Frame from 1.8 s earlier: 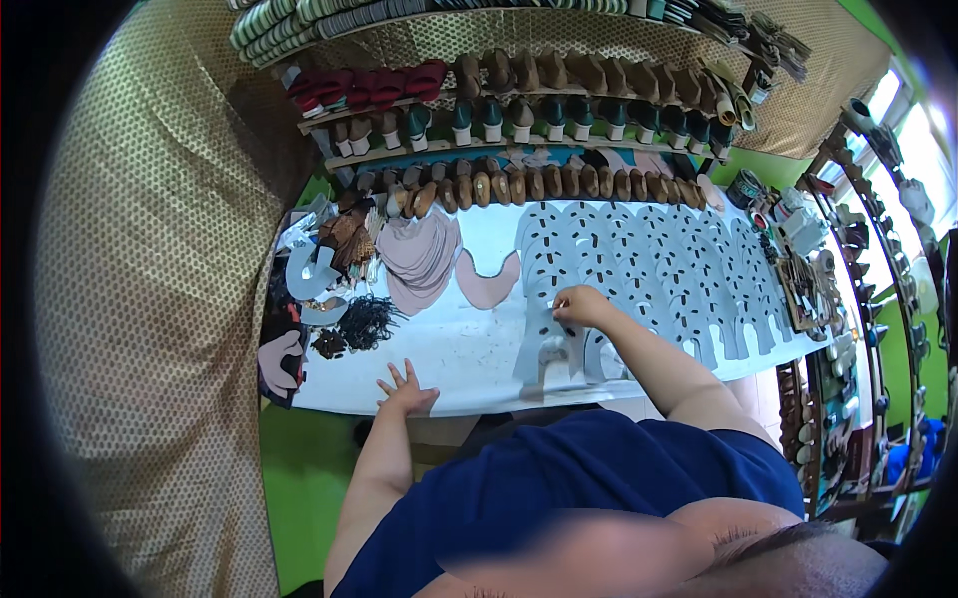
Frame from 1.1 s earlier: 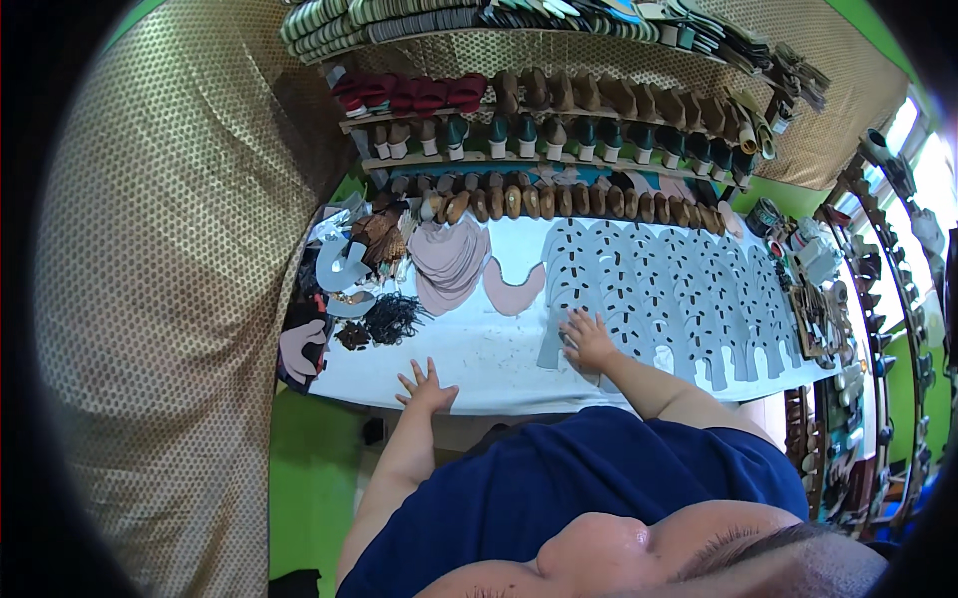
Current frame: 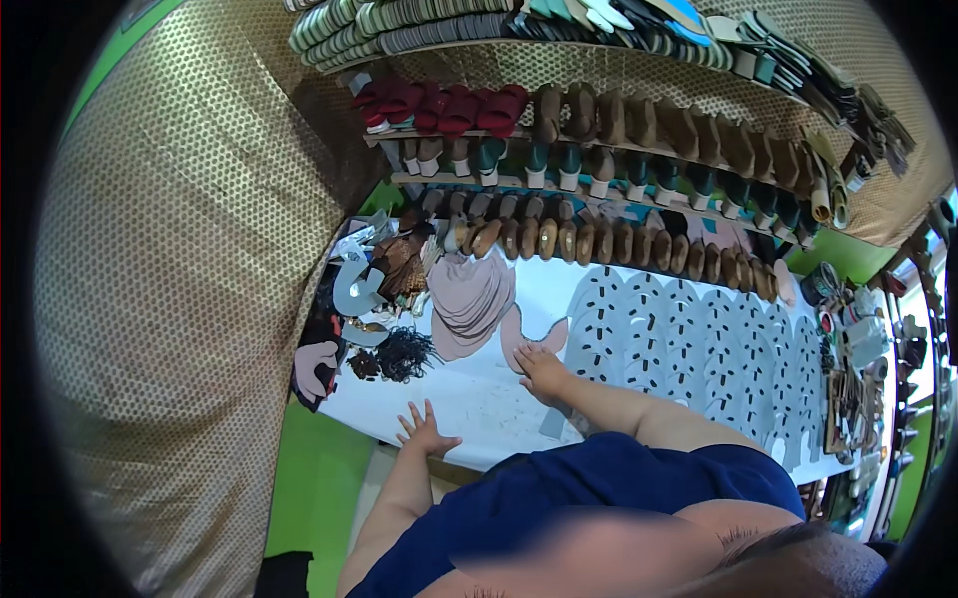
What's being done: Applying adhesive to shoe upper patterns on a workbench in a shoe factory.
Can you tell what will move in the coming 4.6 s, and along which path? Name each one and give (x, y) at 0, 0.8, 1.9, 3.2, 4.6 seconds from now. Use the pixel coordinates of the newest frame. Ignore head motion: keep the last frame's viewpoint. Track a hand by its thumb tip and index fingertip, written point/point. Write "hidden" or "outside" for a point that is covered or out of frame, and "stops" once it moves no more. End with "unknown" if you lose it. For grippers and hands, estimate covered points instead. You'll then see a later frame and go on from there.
pink U-shaped shoe upper: (524, 353) (551, 281) (537, 312) stops
pink U-shaped shoe upper: hidden hidden (512, 300) (475, 276) (466, 284)
right hand: (525, 381)/(519, 352) (547, 294)/(536, 282) (517, 402)/(503, 368) (471, 312)/(470, 294) (492, 266)/(490, 257)

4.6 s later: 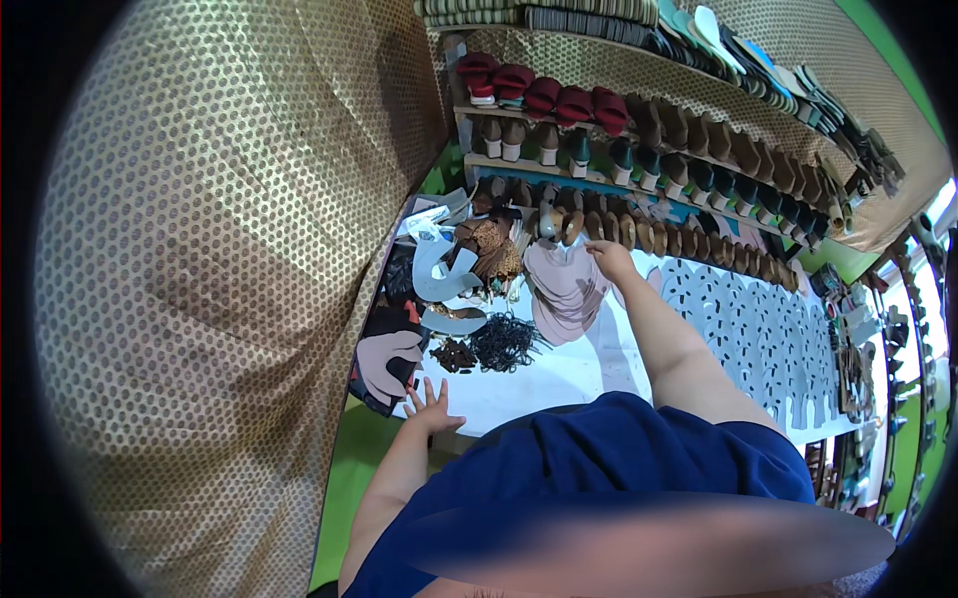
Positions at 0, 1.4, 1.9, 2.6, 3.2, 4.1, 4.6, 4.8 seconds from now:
pink U-shaped shoe upper: (563, 271) (562, 258) (616, 201) (660, 217) (577, 394) (597, 400) stops
thin black strip: hidden hidden hidden hidden hidden hidden (534, 343) (524, 316)
left hand: (467, 425)/(442, 380) (564, 328)/(562, 298) (563, 324)/(561, 299) (472, 397)/(455, 361) (481, 417)/(462, 381) (478, 387)/(440, 380) (478, 390)/(441, 381) unknown
right hand: (592, 253)/(587, 245) (571, 259)/(571, 256) (630, 194)/(630, 192) (647, 237)/(646, 228) (603, 398)/(591, 394) (561, 352)/(552, 350) (550, 347)/(543, 345) (534, 315)/(532, 310)

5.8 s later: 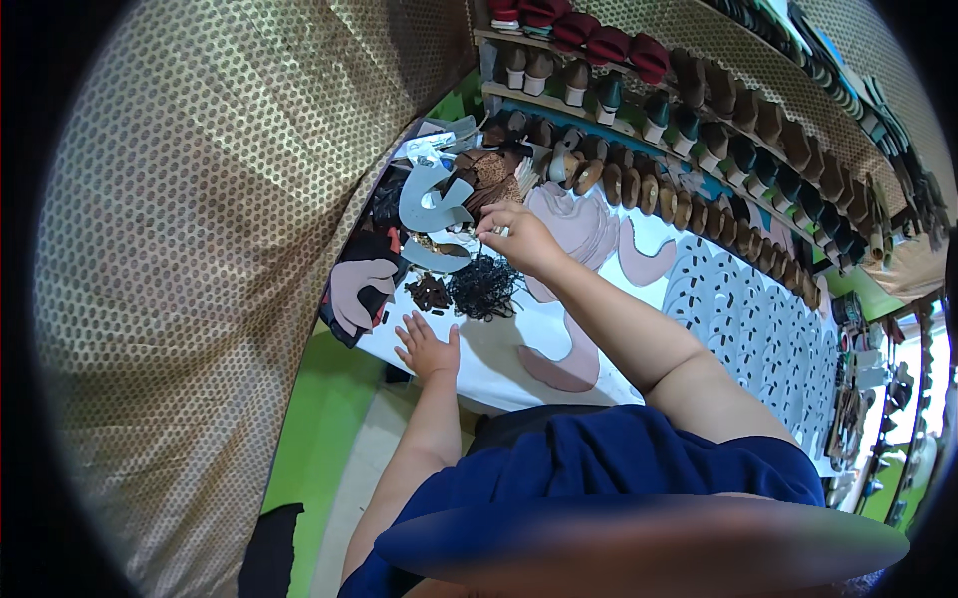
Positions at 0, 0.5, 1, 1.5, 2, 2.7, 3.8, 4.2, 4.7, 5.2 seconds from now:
thin black strip: (481, 250) (503, 260) (498, 265) (593, 256) (684, 310) (648, 334) (645, 331) (646, 333) (643, 331) (580, 335)
left hand: (455, 330)/(414, 314) (486, 293)/(471, 265) (496, 266)/(493, 263) (481, 290)/(476, 268) (500, 354)/(480, 323) (499, 353)/(476, 323) unknown
right hand: (483, 239)/(483, 234) (502, 246)/(503, 239) (511, 248)/(514, 245) (604, 227)/(604, 223) (692, 288)/(691, 286) (601, 310)/(601, 305) (599, 306)/(601, 307) (602, 306)/(605, 307) (598, 306)/(601, 305) (530, 349)/(534, 350)

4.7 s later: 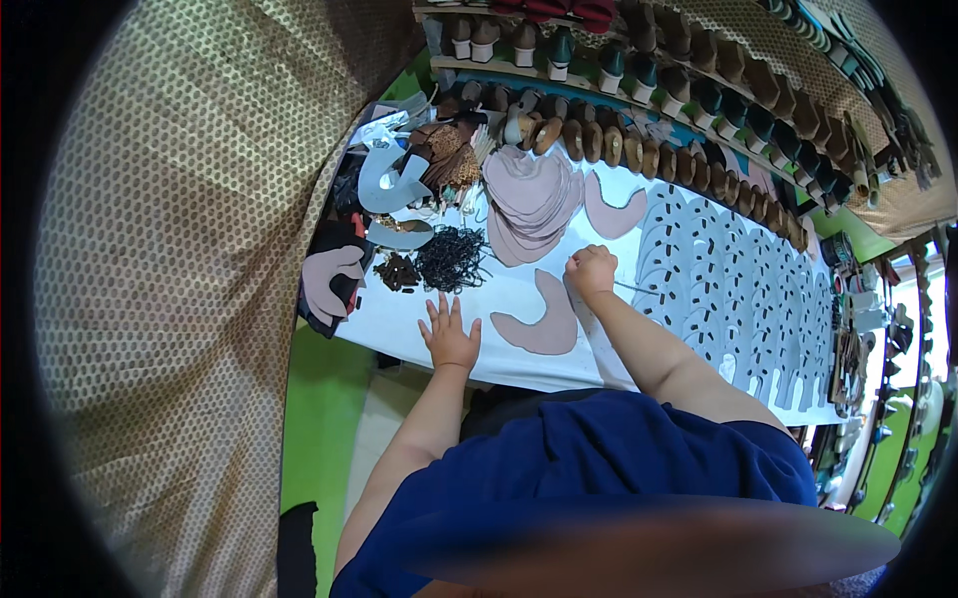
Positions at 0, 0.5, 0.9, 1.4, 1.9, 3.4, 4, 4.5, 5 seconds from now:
thin black strip: (621, 284) (554, 295) (549, 298) (549, 298) (531, 303) (540, 312) stops
left hand: (477, 323)/(455, 299) (492, 336)/(494, 320) (493, 334)/(494, 320) (493, 334)/(492, 317) (490, 333)/(483, 307) (503, 346)/(493, 314) (508, 349)/(500, 315) (509, 345)/(493, 315) (507, 344)/(490, 313)
right hand: (572, 263)/(574, 262) (505, 314)/(510, 316) (500, 316)/(503, 316) (501, 317)/(502, 317) (566, 283)/(565, 281) (589, 309)/(590, 309) (585, 320)/(586, 319) (591, 332)/(586, 326) (583, 329)/(583, 327)

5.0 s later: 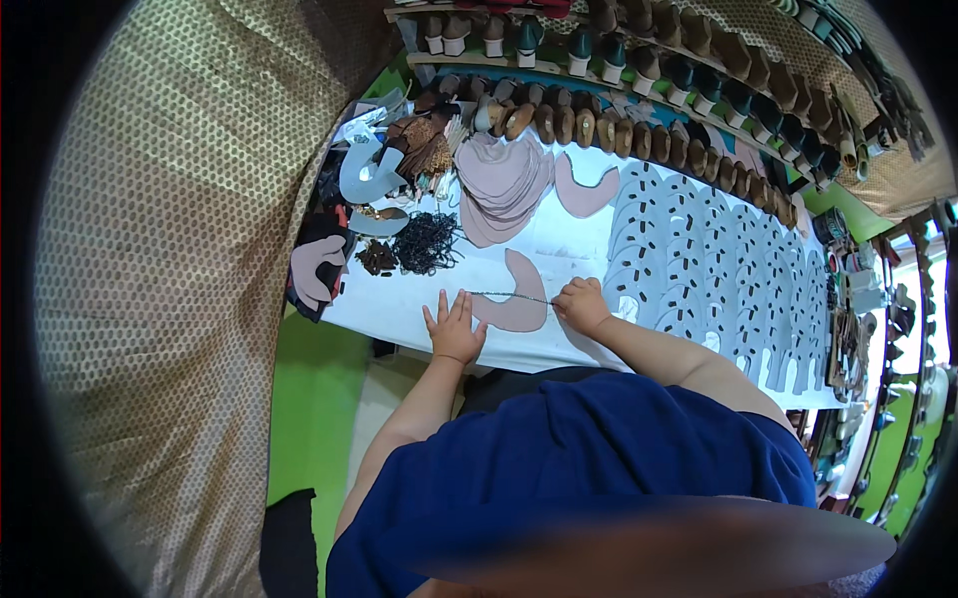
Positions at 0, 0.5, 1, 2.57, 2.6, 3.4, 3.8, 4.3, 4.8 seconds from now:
thin black strip: (513, 295) (514, 305) (513, 309) (512, 314) (512, 314) (506, 303) (502, 298) (506, 297) (518, 299)
right hand: (559, 309)/(559, 306) (555, 316)/(561, 314) (553, 327)/(558, 326) (553, 339)/(556, 339) (553, 337)/(556, 337) (541, 331)/(540, 327) (530, 329)/(529, 324) (532, 323)/(536, 319) (565, 314)/(569, 310)

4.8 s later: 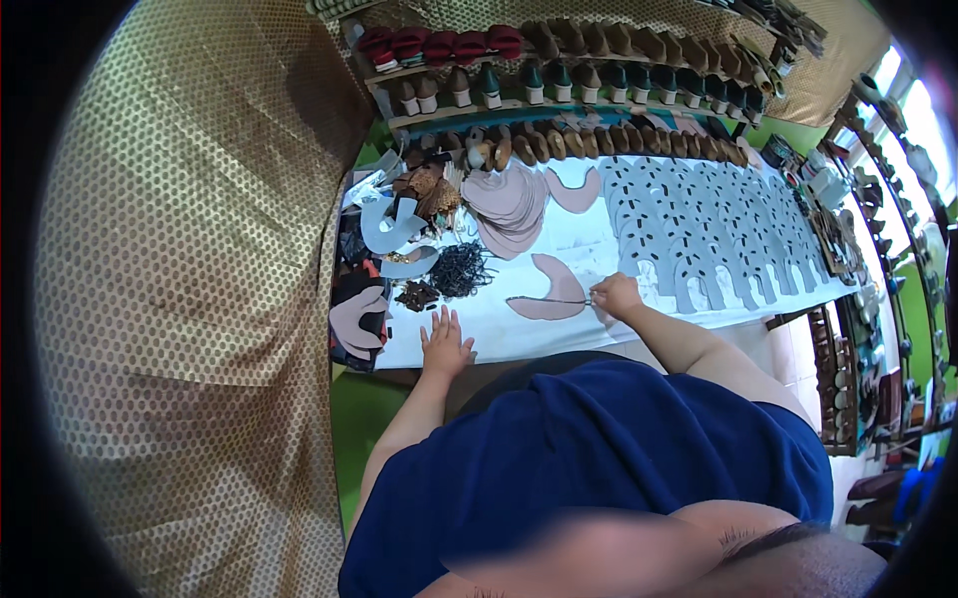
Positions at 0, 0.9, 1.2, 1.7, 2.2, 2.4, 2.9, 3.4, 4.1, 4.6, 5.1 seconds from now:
pink U-shaped shoe upper: (561, 300) (561, 300) (561, 300) (561, 300) (561, 300) (561, 300) (561, 300) (559, 307) (545, 325) stops
left hand: (472, 342)/(453, 312) (546, 334)/(529, 302) (546, 333)/(527, 303) (553, 334)/(533, 306) (554, 331)/(534, 305) (556, 330)/(534, 304) (554, 331)/(539, 302) (530, 331)/(528, 319) (521, 330)/(517, 306) (547, 343)/(535, 306) (549, 340)/(535, 307)
right hand: (596, 299)/(597, 296) (588, 315)/(587, 311) (592, 302)/(590, 301) (587, 289)/(586, 288) (573, 271)/(571, 269) (571, 270)/(569, 267) (571, 274)/(571, 268) (584, 314)/(580, 312) (562, 306)/(559, 303) (570, 287)/(569, 285) (560, 279)/(560, 278)

